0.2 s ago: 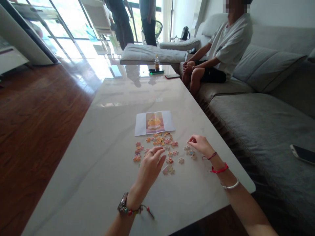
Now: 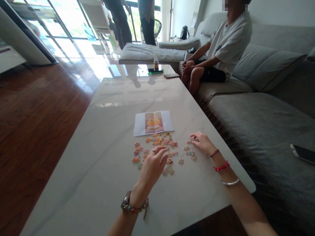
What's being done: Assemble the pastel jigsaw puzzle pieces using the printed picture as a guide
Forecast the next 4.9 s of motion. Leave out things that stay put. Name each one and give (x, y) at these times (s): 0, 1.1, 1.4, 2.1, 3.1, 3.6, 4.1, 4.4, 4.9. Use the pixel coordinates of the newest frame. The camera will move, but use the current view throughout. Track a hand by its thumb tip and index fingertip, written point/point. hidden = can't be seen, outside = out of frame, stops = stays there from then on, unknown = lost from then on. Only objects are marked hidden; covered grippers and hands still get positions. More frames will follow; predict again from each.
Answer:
small joined section of pastel puzzle pieces: (169, 171) (166, 174) (168, 172) (168, 172) (165, 178) (168, 172) stops
pale beige puzzle piece: hidden (169, 173) (187, 141) stops
gray-green puzzle piece: (181, 161) (181, 161) (181, 161) (178, 169) (166, 177) (176, 159) hidden hidden hidden
left hand: (166, 156)/(168, 152) (160, 183)/(164, 175) (157, 167)/(161, 164) (160, 171)/(164, 166) (162, 187)/(168, 176) (149, 175)/(152, 169) (147, 172)/(149, 167) (150, 155)/(152, 151) (148, 156)/(150, 153)
right hand: (193, 142)/(190, 138) (171, 178)/(168, 177) (188, 143)/(187, 143) (179, 172)/(178, 171) (169, 184)/(166, 182) (177, 161)/(174, 160) (166, 154)/(163, 150) (163, 151)/(158, 147) (163, 155)/(160, 153)

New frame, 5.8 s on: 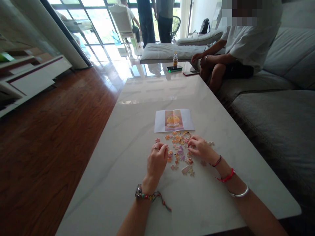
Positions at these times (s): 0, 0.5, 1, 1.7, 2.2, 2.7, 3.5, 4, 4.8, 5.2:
small joined section of pastel puzzle pieces: (188, 171) (188, 171) (187, 172) (188, 172) (189, 173) (187, 172) (190, 171) (189, 171) (186, 174) (184, 176)
left hand: (167, 149)/(168, 147) (168, 151)/(171, 149) (176, 155)/(178, 153) (190, 170)/(187, 168) (182, 165)/(183, 166) (185, 172)/(186, 171) (184, 171)/(186, 169) (183, 172)/(186, 170) (186, 190)/(190, 177) (179, 187)/(181, 174)
right hand: (190, 149)/(189, 148) (190, 163)/(190, 163) (191, 175)/(189, 175) (189, 174)/(190, 175) (190, 177)/(188, 174) (189, 175)/(186, 173) (196, 179)/(188, 173) (200, 171)/(194, 163) (193, 160)/(187, 154) (195, 155)/(194, 154)

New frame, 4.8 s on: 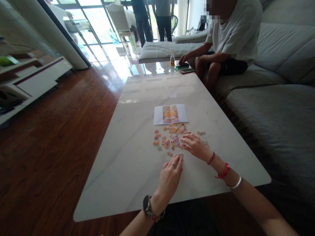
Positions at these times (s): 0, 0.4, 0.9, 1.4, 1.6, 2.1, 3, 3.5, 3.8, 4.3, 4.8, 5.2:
left hand: (180, 169)/(183, 160) (174, 166)/(175, 156) (167, 154)/(167, 149) (167, 153)/(168, 153) (165, 152)/(167, 151) (158, 150)/(160, 148) (157, 138)/(155, 137) (153, 140)/(153, 139) (155, 137)/(154, 134) (165, 136)/(166, 134) (162, 138)/(163, 137) (163, 139)/(165, 138)
right hand: (186, 146)/(181, 141) (188, 143)/(188, 142) (188, 148)/(187, 148) (188, 147)/(186, 145) (186, 146)/(186, 146) (190, 139)/(187, 136) (182, 145)/(183, 144) (182, 140)/(181, 141) (196, 128)/(195, 128) (197, 143)/(195, 141) (188, 147)/(188, 147) (187, 148)/(186, 146)

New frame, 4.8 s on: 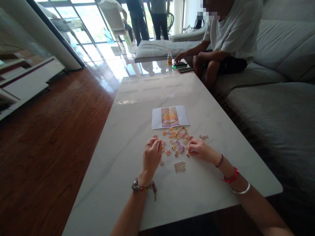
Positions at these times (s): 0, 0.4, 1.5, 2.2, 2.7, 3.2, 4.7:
left hand: (162, 144)/(163, 143) (163, 145)/(165, 144) (158, 144)/(161, 143) (159, 145)/(161, 141) (161, 145)/(162, 142) (158, 139)/(160, 135) (153, 144)/(153, 136)
right hand: (190, 152)/(190, 153) (189, 154)/(188, 152) (184, 139)/(182, 140) (202, 137)/(200, 135) (194, 137)/(193, 138) (195, 127)/(194, 128) (194, 128)/(192, 126)

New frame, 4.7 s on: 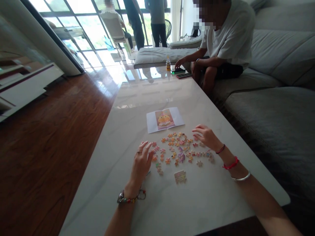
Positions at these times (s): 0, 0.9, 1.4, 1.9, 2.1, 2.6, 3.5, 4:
left hand: (152, 152)/(152, 144) (162, 155)/(163, 148) (172, 161)/(176, 153) (175, 191)/(179, 180) (170, 190)/(174, 181) (163, 188)/(167, 179) (167, 176)/(170, 173) (165, 175)/(168, 172)
right hand: (195, 135)/(192, 133) (204, 146)/(203, 146) (207, 149)/(205, 149) (184, 178)/(180, 177) (180, 175)/(177, 174) (179, 172)/(176, 172) (188, 165)/(184, 161) (188, 162)/(184, 159)

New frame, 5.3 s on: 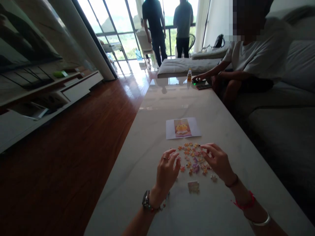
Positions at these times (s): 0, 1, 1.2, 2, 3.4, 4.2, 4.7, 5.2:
left hand: (178, 160)/(180, 155) (179, 190)/(182, 185) (180, 186)/(182, 181) (182, 179)/(184, 175) (179, 160)/(182, 158) (166, 159)/(170, 154) (165, 160)/(168, 157) (167, 161)/(170, 158)
right hand: (204, 153)/(202, 149) (220, 185)/(215, 180) (222, 180)/(219, 177) (216, 171)/(213, 169) (219, 159)/(217, 154) (224, 155)/(220, 152) (225, 155)/(221, 152) (229, 155)/(225, 151)

